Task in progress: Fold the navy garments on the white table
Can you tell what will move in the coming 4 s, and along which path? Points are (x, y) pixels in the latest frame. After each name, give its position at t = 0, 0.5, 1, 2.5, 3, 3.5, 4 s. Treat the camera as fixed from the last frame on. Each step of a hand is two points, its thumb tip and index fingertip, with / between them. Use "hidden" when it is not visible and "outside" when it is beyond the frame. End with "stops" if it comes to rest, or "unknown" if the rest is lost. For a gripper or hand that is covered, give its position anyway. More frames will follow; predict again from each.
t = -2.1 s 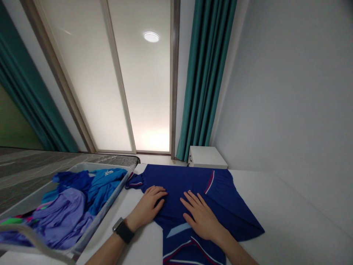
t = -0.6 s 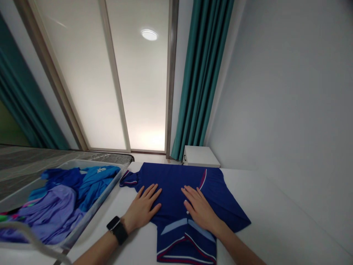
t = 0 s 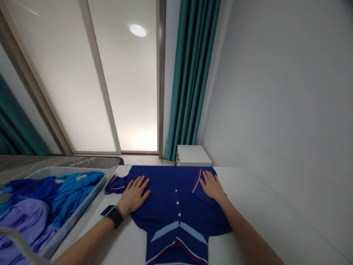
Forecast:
left hand: (149, 191)/(149, 180) (154, 192)/(155, 181) (148, 215)/(149, 219) (122, 189)/(123, 182) (110, 183)/(112, 177) (110, 183)/(105, 174) unknown
right hand: (200, 180)/(203, 172) (206, 181)/(209, 172) (171, 230)/(165, 223) (129, 173)/(126, 171) (135, 211)/(133, 192) (141, 203)/(139, 203) (144, 216)/(137, 219)

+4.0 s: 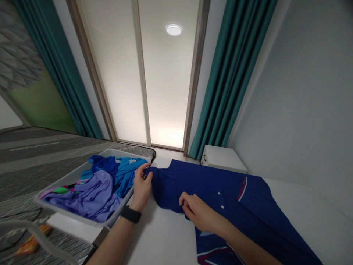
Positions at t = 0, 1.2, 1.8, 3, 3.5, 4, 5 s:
right hand: (185, 207)/(179, 208) (170, 178)/(164, 177) (162, 179)/(163, 178) (195, 179)/(193, 175) (193, 180)/(194, 178) (192, 179)/(191, 178) (190, 163)/(191, 165)

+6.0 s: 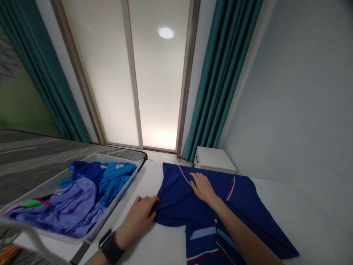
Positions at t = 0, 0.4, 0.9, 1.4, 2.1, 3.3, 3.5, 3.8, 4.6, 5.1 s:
navy polo shirt: (208, 207) (210, 207) (213, 215) (216, 231) (209, 226) (209, 224) (210, 225) (209, 225) (210, 224) (211, 222)
left hand: (152, 212)/(161, 202) (169, 209)/(176, 193) (169, 223)/(177, 205) (163, 248)/(173, 224) (161, 181)/(166, 177) (156, 179)/(156, 181) stops
right hand: (192, 181)/(190, 175) (212, 220)/(210, 200) unknown

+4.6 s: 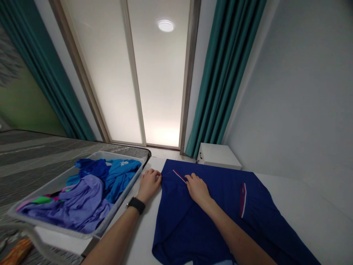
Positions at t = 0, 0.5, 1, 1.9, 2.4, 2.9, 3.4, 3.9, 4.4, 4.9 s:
left hand: (160, 176)/(161, 177) (161, 177)/(161, 178) (161, 177)/(161, 177) (161, 176)/(161, 176) (165, 191)/(167, 192) (170, 223)/(170, 227) (160, 245)/(162, 239) (148, 247)/(149, 253) (151, 241)/(149, 246) (147, 242)/(147, 247)
right hand: (188, 181)/(185, 176) (175, 170)/(173, 168) (175, 171)/(173, 167) (192, 201)/(188, 186) (193, 201)/(189, 186) (194, 197)/(189, 186) (195, 194)/(192, 187) (197, 192)/(195, 194) (204, 185)/(204, 186) (206, 186)/(204, 189)

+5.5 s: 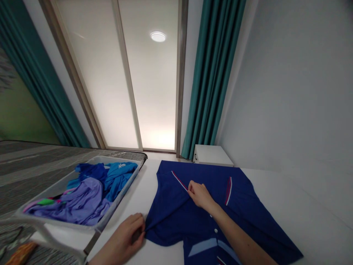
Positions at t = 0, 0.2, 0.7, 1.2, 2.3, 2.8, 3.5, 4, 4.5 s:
left hand: (142, 233)/(143, 237) (141, 235)/(143, 237) (148, 229)/(145, 237) (148, 228)/(145, 235) (142, 230)/(142, 234) (144, 230)/(143, 234) (158, 214)/(164, 197) (166, 225)/(170, 201) (165, 222)/(170, 199)
right hand: (190, 190)/(189, 191) (190, 193)/(187, 190) (191, 192)/(187, 192) (192, 193)/(187, 193) (187, 209)/(180, 196) (190, 196)/(191, 197) (178, 213)/(173, 197) (175, 236)/(171, 205) (174, 245)/(172, 210)

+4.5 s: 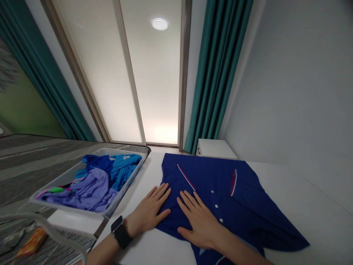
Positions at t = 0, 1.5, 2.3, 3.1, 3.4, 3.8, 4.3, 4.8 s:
left hand: (169, 211)/(173, 190) (165, 167)/(167, 166) (166, 170)/(168, 167) (165, 169)/(168, 167) (165, 168)/(168, 166) (171, 181)/(172, 171) (166, 177)/(168, 169) (166, 179)/(168, 169)
right hand: (178, 232)/(176, 200) (179, 181)/(176, 173) (175, 164)/(177, 165) (170, 174)/(169, 165) (171, 182)/(172, 169) (172, 182)/(172, 169) (177, 175)/(175, 167) (168, 180)/(166, 170)

